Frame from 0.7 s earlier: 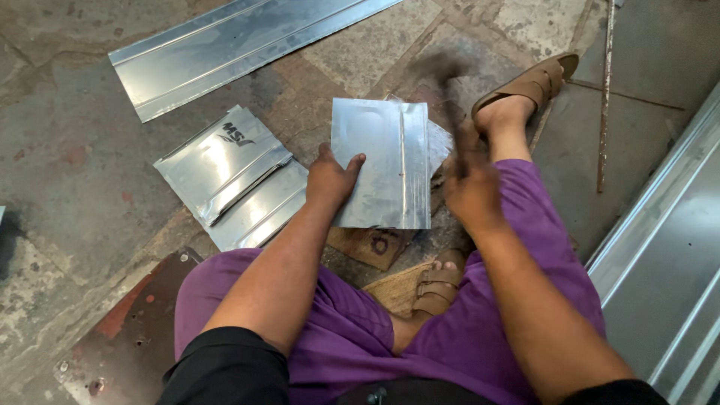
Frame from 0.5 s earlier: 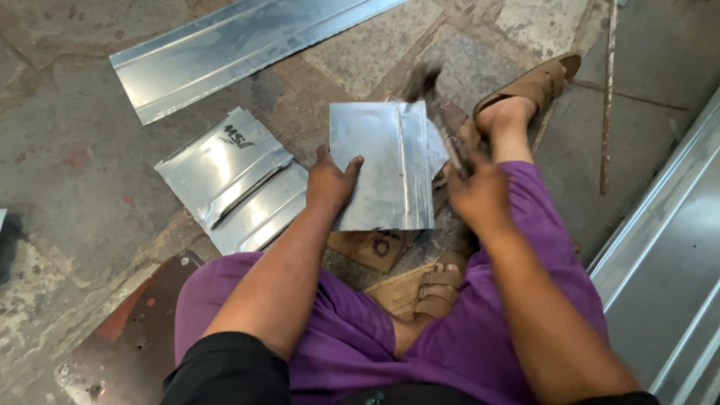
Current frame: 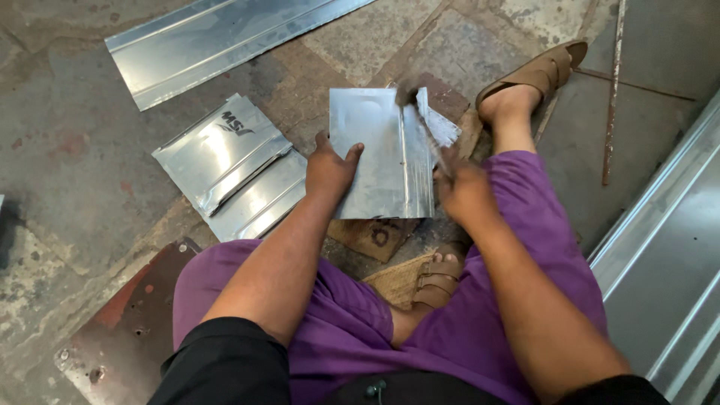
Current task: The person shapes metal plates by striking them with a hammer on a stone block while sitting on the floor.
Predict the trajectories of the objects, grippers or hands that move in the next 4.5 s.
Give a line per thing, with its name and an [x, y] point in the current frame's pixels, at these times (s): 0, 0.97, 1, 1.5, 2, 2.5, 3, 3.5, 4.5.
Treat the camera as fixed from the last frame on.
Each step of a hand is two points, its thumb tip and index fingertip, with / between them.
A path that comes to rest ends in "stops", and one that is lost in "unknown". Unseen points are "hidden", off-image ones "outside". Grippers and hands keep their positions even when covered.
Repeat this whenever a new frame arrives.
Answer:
hammer: [426, 133] [572, 70] [595, 70] [475, 89] [434, 146] [489, 150] [639, 142] [600, 81] [446, 172]
small ridged metal plate: [380, 153] [384, 150] [383, 150] [379, 151] [378, 147] [381, 145] [376, 140] [374, 136] [369, 138]
left hand: [360, 148]/[327, 137] [358, 144]/[327, 133] [359, 143]/[327, 133] [355, 143]/[324, 134] [353, 141]/[320, 132] [353, 139]/[318, 129] [351, 134]/[323, 131] [346, 132]/[319, 134] [343, 132]/[314, 131]
right hand: [444, 163]/[452, 134] [531, 128]/[553, 105] [536, 133]/[555, 113] [480, 154]/[500, 125] [450, 182]/[462, 159] [471, 188]/[483, 167] [538, 178]/[547, 169] [532, 181]/[544, 162] [460, 217]/[470, 191]

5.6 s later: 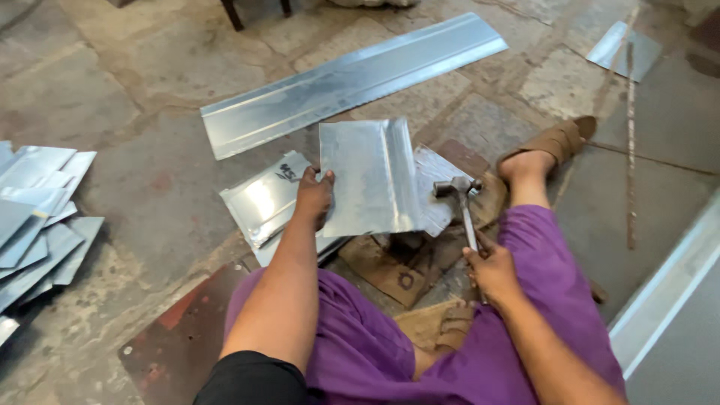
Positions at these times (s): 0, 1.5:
hammer: [466, 216] [505, 159]
small ridged metal plate: [368, 177] [379, 195]
left hand: [334, 174]/[327, 170] [354, 186]/[339, 180]
right hand: [467, 250]/[473, 233] [479, 216]/[492, 199]

